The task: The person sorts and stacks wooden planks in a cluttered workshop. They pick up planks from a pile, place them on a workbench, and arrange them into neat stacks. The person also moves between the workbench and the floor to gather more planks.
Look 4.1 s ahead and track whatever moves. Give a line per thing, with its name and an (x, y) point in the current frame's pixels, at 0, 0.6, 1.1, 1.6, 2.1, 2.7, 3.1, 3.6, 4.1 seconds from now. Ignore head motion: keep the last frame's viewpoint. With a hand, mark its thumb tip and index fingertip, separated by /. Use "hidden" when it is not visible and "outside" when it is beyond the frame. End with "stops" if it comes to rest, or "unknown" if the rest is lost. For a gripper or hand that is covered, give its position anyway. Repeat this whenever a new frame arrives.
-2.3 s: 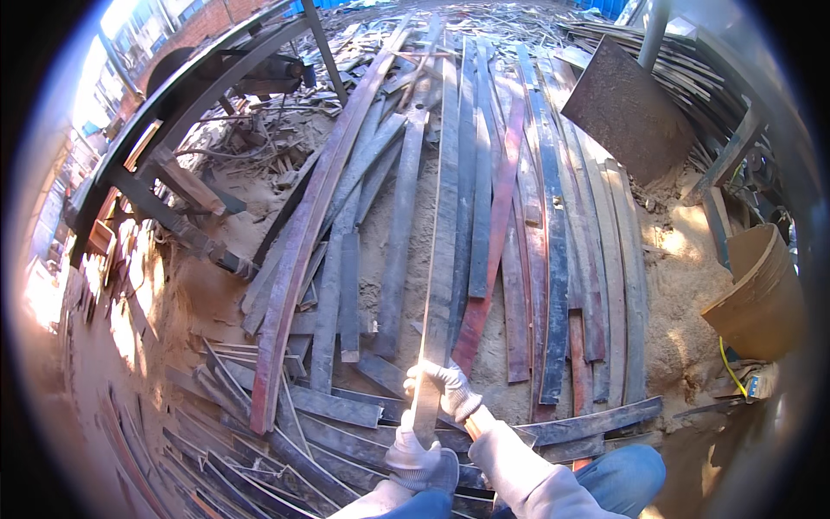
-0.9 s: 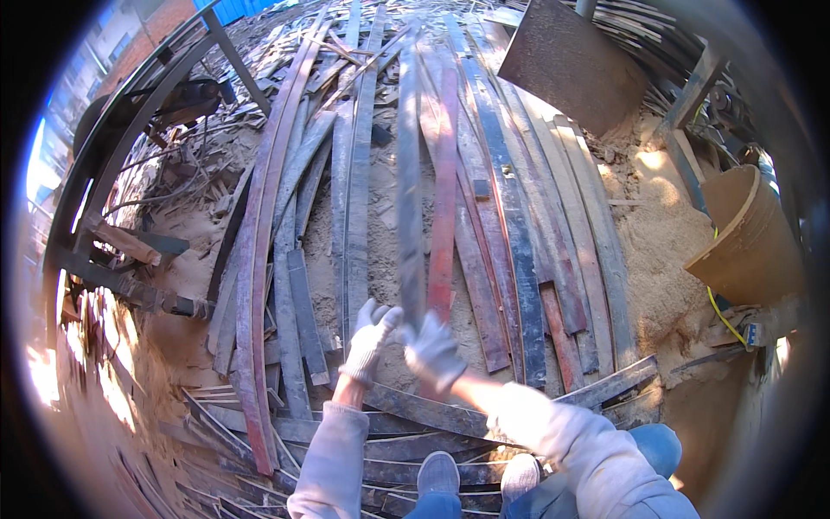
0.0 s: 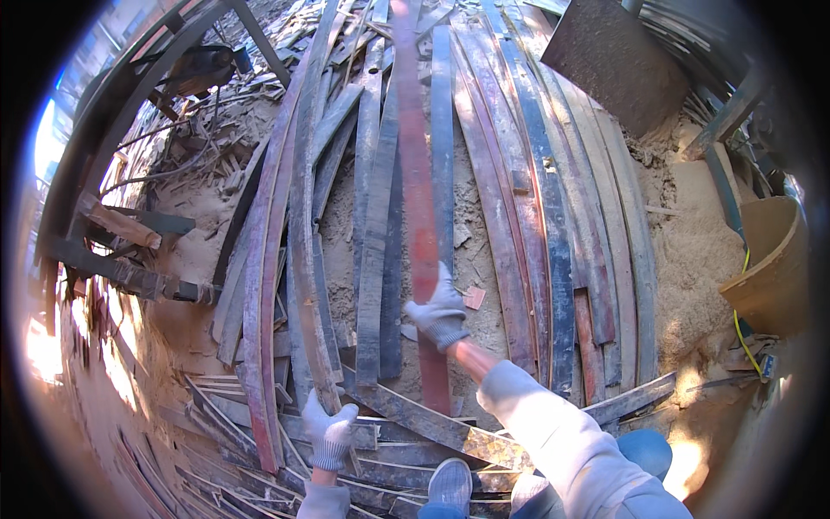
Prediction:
long gray plank: (302, 221) (332, 332) (356, 273) (377, 246) (349, 225) (357, 286) stops
red plank: (418, 195) (417, 271) (444, 243) (414, 220) (465, 183) (450, 221) (548, 311) (435, 386) (332, 205)
left hand: (349, 405)/(336, 392) (368, 429)/(357, 414) (405, 416)/(419, 395) (446, 413)/(463, 407) (391, 407)/(395, 408) (304, 312)/(261, 292) (281, 312)/(277, 307) (286, 502)/(259, 486) (365, 335)/(326, 318)
right hand: (410, 299)/(444, 261) (410, 329)/(440, 314) (390, 192)/(400, 162) (416, 295)/(431, 272) (493, 275)/(515, 251) (645, 271)/(648, 269) (645, 295)/(650, 293) (574, 199)/(593, 165) (406, 380)/(420, 364)

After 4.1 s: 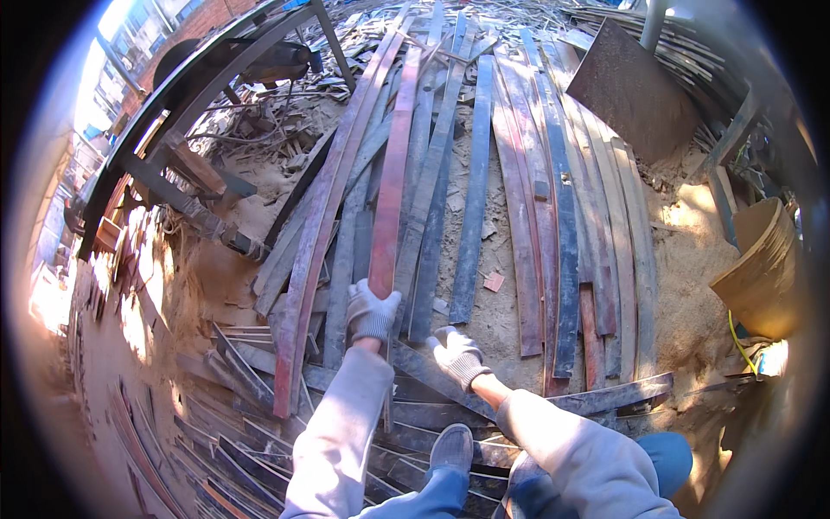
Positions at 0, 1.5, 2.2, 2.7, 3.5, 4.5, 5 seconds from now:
blue plank: (476, 188) (438, 196) hidden hidden hidden hidden hidden
bundle of planks: hidden (413, 205) (427, 258) (418, 222) (421, 216) (418, 231) (429, 226)
faded purple plank: (517, 208) (517, 208) (517, 208) (517, 208) (480, 202) (476, 208) (476, 208)
worn reddish plank: hidden hidden hidden (540, 215) (540, 215) (553, 242) (554, 217)
left hand: (399, 297)/(366, 280) (417, 304)/(428, 315) (448, 316)/(446, 313) (429, 322)/(434, 321) (436, 321)/(446, 321) (433, 323)/(442, 325) (448, 327)/(453, 327)
right hand: (428, 340)/(442, 333) (430, 356)/(458, 350) (418, 362)/(459, 324) (492, 332)/(528, 313) (495, 344)/(516, 319) (542, 333)/(564, 320) (549, 302)/(572, 297)

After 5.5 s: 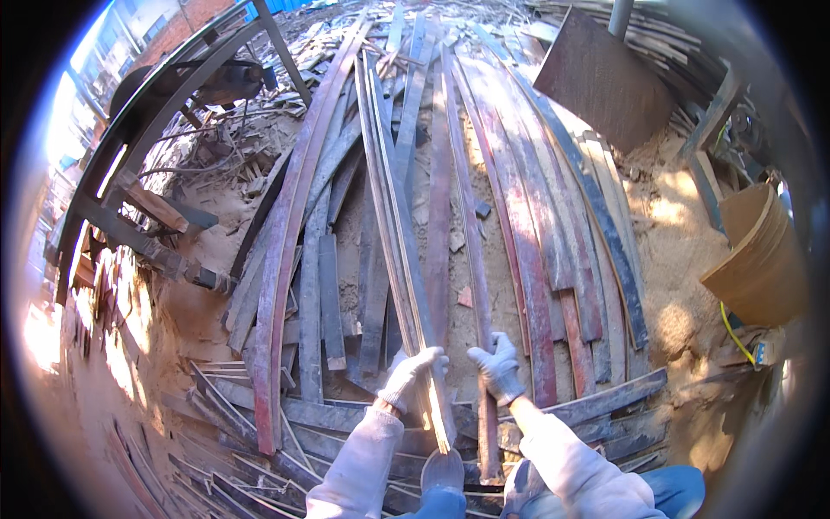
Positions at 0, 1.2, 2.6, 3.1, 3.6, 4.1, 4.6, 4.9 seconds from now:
bundle of planks: (396, 247) (381, 250) (379, 252) (394, 252) (406, 247) (398, 270) (400, 251) (405, 241)
purple-red plank: (519, 234) (511, 233) (585, 227) stops
mottled red-gray plank: hidden (558, 216) (545, 210) (447, 230) (421, 229) hidden hidden hidden
left hand: (434, 351)/(438, 350) (383, 360)/(410, 356) (380, 367)/(408, 351) (419, 358)/(429, 358) (385, 365)/(406, 361) (380, 365)/(411, 359) (363, 372)/(419, 353) (374, 375)/(425, 360)
right hand: (469, 350)/(481, 341) (505, 343)/(531, 326) (559, 257)/(546, 262) (444, 365)/(475, 334) (398, 392)/(451, 342) (530, 295)/(545, 293) (538, 306)/(553, 303) (480, 332)/(524, 297)

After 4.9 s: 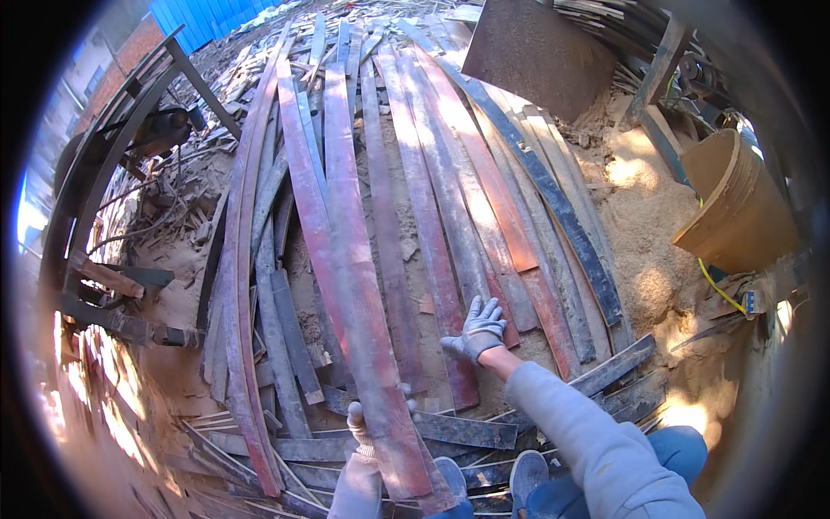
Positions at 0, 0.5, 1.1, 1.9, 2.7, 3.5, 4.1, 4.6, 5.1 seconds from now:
bundle of planks: (348, 266) (348, 289) (347, 286) (352, 284) (369, 287) (357, 333) outside outside hidden
gray-purple plank: (451, 201) (443, 203) (503, 190) (503, 190) (503, 190) (503, 190) hidden hidden hidden
short red plank: (493, 285) (493, 285) (493, 285) (462, 193) (365, 286) hidden hidden hidden hidden
left hand: (346, 407)/(395, 382) (347, 401)/(397, 377) (348, 398)/(396, 377) (351, 401)/(390, 382) (408, 379)/(422, 364) (438, 445)/(363, 399) unknown
right hand: (450, 336)/(488, 292) (412, 357)/(441, 316) (438, 328)/(478, 290) (505, 295)/(506, 297) (415, 424)/(467, 374) outside/(440, 449) unknown

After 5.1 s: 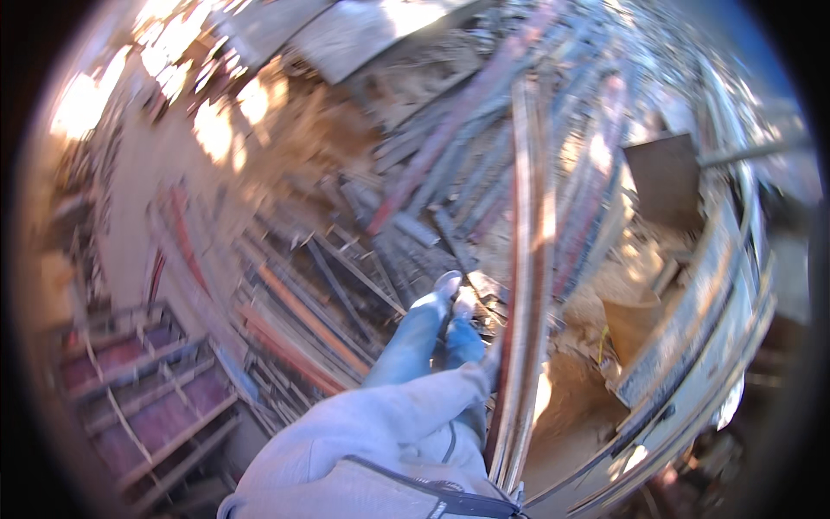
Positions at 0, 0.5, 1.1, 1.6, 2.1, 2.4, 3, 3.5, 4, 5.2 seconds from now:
bundle of planks: (525, 285) (513, 110) (319, 102) (300, 53) (290, 33) (289, 35) (285, 42) (287, 48) (287, 64) (284, 44)
left hand: (500, 297)/(531, 311) (456, 235)/(507, 246) (270, 127)/(313, 107) (264, 50)/(287, 54) (267, 23)/(278, 35) (266, 27)/(272, 37) (256, 19)/(257, 13) (254, 37)/(264, 12) (254, 26)/(268, 9) (262, 35)/(282, 11)
right hand: (493, 493)/(531, 480) (486, 434)/(525, 402) (326, 288)/(353, 222) (282, 128)/(314, 82) (294, 71)/(311, 32) (311, 68)/(331, 35) (336, 76)/(352, 47) (328, 85)/(348, 56) (279, 60)/(298, 35) (316, 71)/(335, 76)

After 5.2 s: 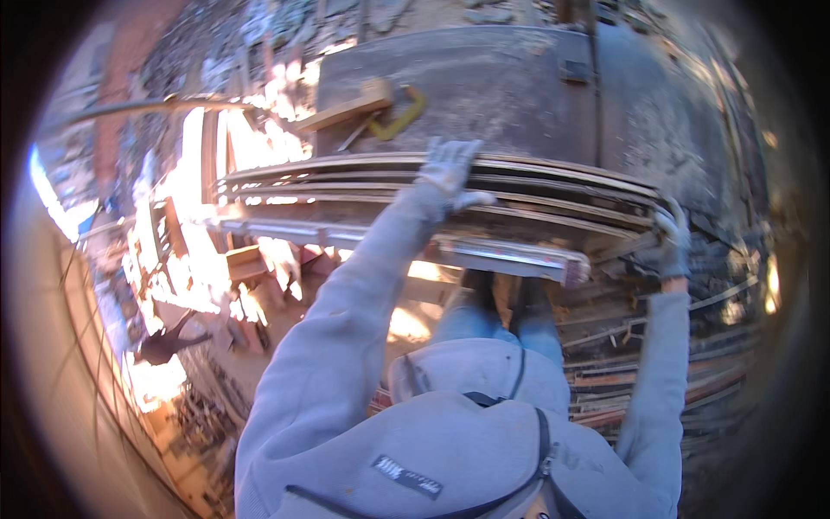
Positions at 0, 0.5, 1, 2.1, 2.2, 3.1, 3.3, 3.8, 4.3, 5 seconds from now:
bundle of planks: (447, 182) (419, 173) (416, 174) (430, 176) (430, 176) (430, 176) (430, 176) (430, 176) (471, 184) (466, 203)
dark brown plank: hidden hidden hidden (420, 198) (412, 202) (562, 104) (678, 94) (762, 241) hidden hidden
left hand: (488, 204)/(478, 141) (494, 181)/(486, 134) (479, 184)/(474, 159) (402, 197)/(406, 186) (420, 208)/(420, 196) (634, 314)/(615, 289) (682, 376)/(700, 356) (475, 227)/(466, 166) (458, 175)/(462, 150) (458, 229)/(467, 163)
right hand: (657, 210)/(661, 196) (655, 202)/(656, 200) (658, 203)/(660, 207) (670, 263)/(676, 244) (666, 276)/(678, 250) (566, 395)/(591, 389) (578, 401)/(597, 398) (689, 266)/(700, 253) (645, 198)/(647, 176) (639, 214)/(632, 210)

